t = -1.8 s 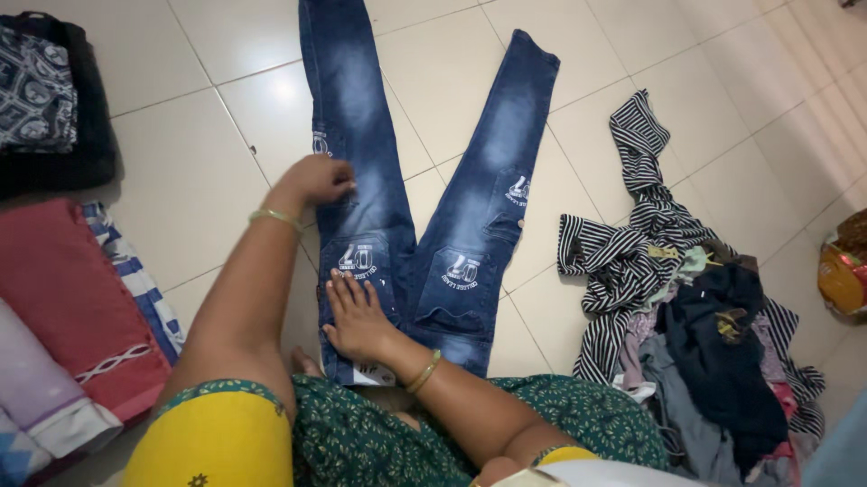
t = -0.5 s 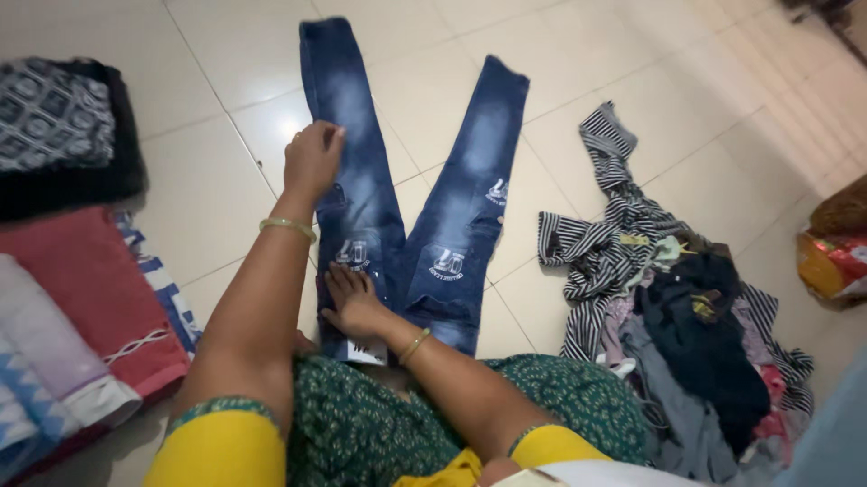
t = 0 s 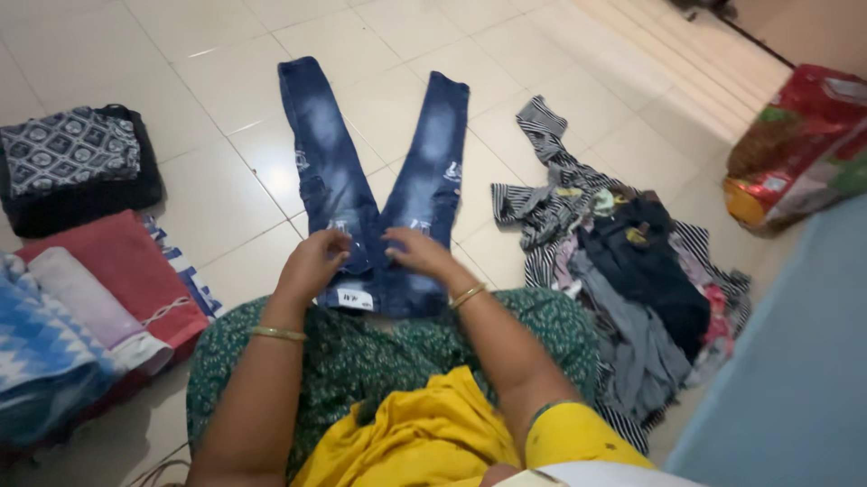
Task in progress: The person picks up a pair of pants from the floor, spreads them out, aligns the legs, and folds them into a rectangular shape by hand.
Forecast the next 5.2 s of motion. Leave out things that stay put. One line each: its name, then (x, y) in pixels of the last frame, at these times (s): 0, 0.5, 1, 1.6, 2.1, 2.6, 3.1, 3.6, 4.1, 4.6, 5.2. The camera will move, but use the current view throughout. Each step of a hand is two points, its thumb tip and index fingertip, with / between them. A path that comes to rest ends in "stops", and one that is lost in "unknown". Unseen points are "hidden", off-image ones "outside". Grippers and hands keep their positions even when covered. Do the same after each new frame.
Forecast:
blue denim jeans with white prints: (379, 223) (381, 214) (377, 209) (380, 205) (378, 208) (378, 208) (384, 214) (387, 210) (392, 196) stops
left hand: (345, 255)/(345, 241) (385, 280)/(386, 270) (400, 287)/(406, 253) (407, 292)/(416, 253) (407, 294)/(414, 250) (406, 284)/(408, 251) (369, 278)/(360, 269) (369, 278)/(363, 263) (388, 255)/(361, 227) (383, 264)/(360, 227) (396, 253)/(381, 222)
right hand: (389, 254)/(387, 237) (486, 230)/(490, 226) (458, 197)/(463, 184) (440, 185)/(448, 174) (424, 175)/(434, 184) (418, 185)/(429, 157) (449, 284)/(453, 276) (440, 298)/(432, 295) (420, 266)/(414, 234) (417, 244)/(421, 233) (432, 238)/(441, 226)

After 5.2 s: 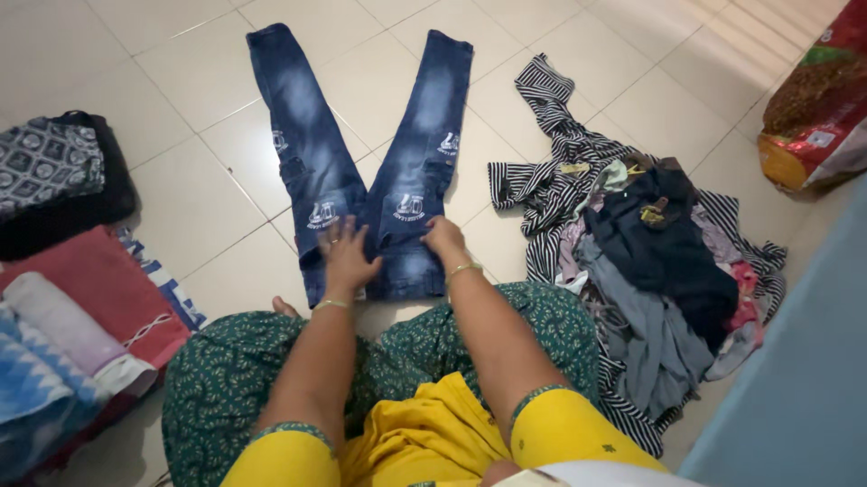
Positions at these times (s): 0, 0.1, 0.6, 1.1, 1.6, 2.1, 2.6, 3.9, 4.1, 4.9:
left hand: (380, 261)/(362, 230) (388, 251)/(376, 229) (386, 233)/(376, 236) (385, 231)/(373, 232) (379, 247)/(352, 237) (368, 248)/(332, 225) (323, 278)/(315, 261) (361, 294)/(360, 268) (386, 310)/(359, 266) (385, 305)/(361, 262)
right hand: (421, 239)/(430, 225) (424, 235)/(434, 230) (428, 235)/(440, 239) (397, 246)/(395, 219) (398, 266)/(422, 233) (397, 270)/(420, 233) (445, 253)/(448, 231) (431, 279)/(419, 266) (431, 275)/(422, 267) (432, 241)/(425, 231)

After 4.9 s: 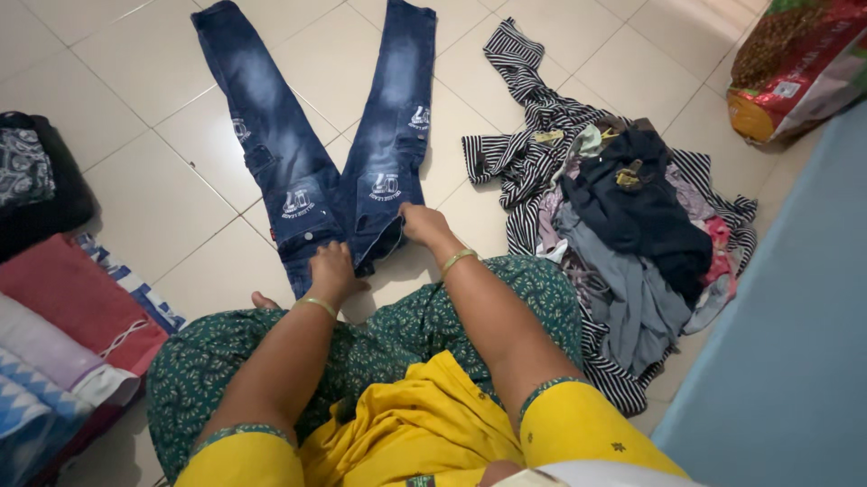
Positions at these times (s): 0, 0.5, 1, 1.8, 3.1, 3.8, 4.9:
left hand: (370, 289)/(341, 249) (347, 269)/(343, 252) (350, 240)/(367, 211) (353, 242)/(359, 237) (344, 244)/(365, 212) (341, 243)/(359, 221) (343, 227)/(347, 204)
right hand: (411, 221)/(403, 212) (410, 215)/(405, 206) (417, 194)/(402, 193) (406, 200)/(412, 193) (403, 194)/(414, 187) (391, 187)/(403, 181) (371, 197)/(383, 167)

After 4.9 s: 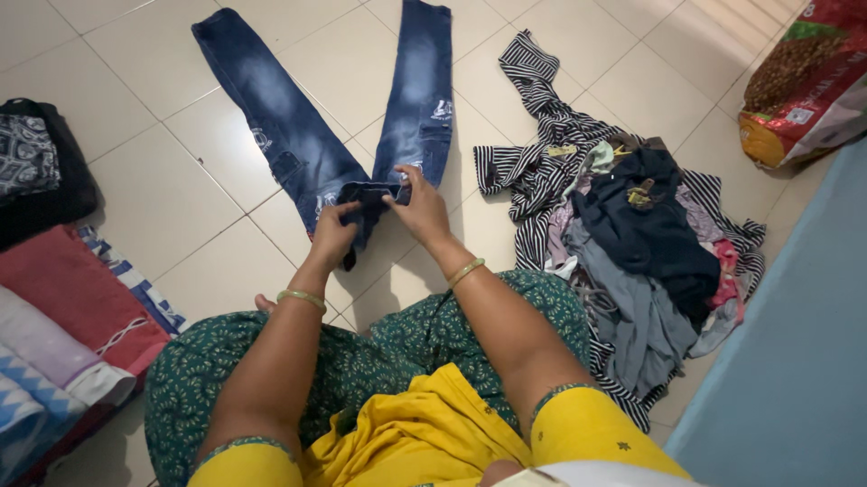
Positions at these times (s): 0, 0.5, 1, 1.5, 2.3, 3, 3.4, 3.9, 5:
blue denim jeans with white prints: (368, 184) (369, 192) (370, 190) (381, 184) (399, 30) (438, 74) (342, 162) (338, 203) (328, 209)
left hand: (353, 226)/(359, 203) (343, 214)/(340, 202) (354, 197)/(340, 201) (354, 222)/(336, 191) outside (170, 29)/outside (91, 124)/(23, 86) (240, 199)/(237, 214) (229, 206)/(215, 199)
right hand: (385, 198)/(399, 168) (359, 242)/(363, 224) (363, 255)/(364, 245) (366, 253)/(367, 238) (428, 179)/(462, 136) (464, 181)/(457, 167) (492, 150)/(509, 130) (464, 205)/(468, 191) (519, 175)/(519, 176)

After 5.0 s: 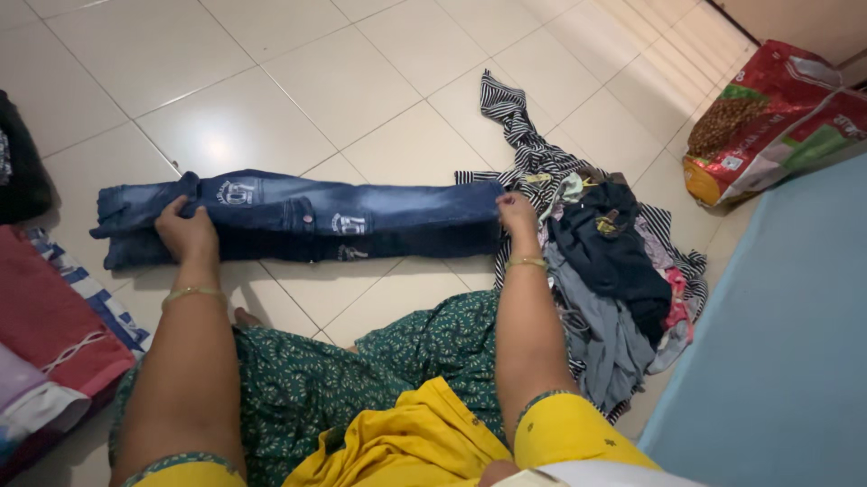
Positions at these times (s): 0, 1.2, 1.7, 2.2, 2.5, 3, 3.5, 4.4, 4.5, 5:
blue denim jeans with white prints: (309, 219) (310, 217) (310, 217) (295, 221) (272, 216) (265, 215) (269, 215) (268, 215) (268, 214) (269, 221)
left hand: (200, 211)/(184, 203) (350, 273)/(348, 241) (350, 270)/(352, 245) (353, 251)/(346, 245) (322, 199)/(328, 209) (326, 226)/(290, 207) (344, 240)/(340, 213) (343, 243)/(330, 214) stops
right hand: (498, 197)/(496, 198) (432, 220)/(473, 209) (469, 218)/(469, 233) (433, 207)/(447, 211) (366, 244)/(369, 222) (363, 234)/(358, 206) (351, 244)/(352, 215) (375, 225)/(409, 201) (377, 225)/(413, 202) (395, 239)/(419, 227)

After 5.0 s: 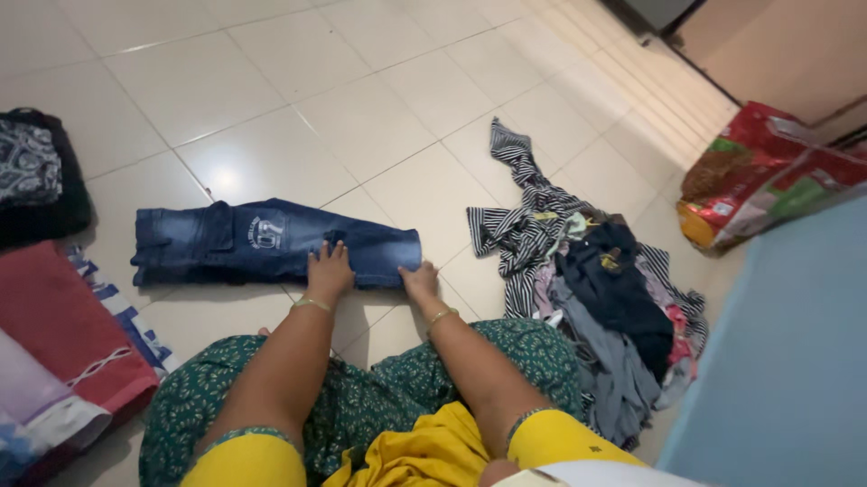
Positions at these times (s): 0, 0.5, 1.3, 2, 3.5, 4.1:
blue denim jeans with white prints: (284, 245) (268, 260) (239, 267) (245, 252) (313, 252) (322, 264)
left hand: (353, 273)/(344, 244) (347, 271)/(338, 247) (288, 259)/(275, 246) (306, 273)/(305, 248) (247, 234)/(225, 207) (326, 270)/(309, 238)
right hand: (401, 268)/(423, 257) (361, 255)/(359, 249) (325, 338)/(338, 296) (355, 296)/(357, 261) (369, 295)/(355, 261) (338, 283)/(344, 250)

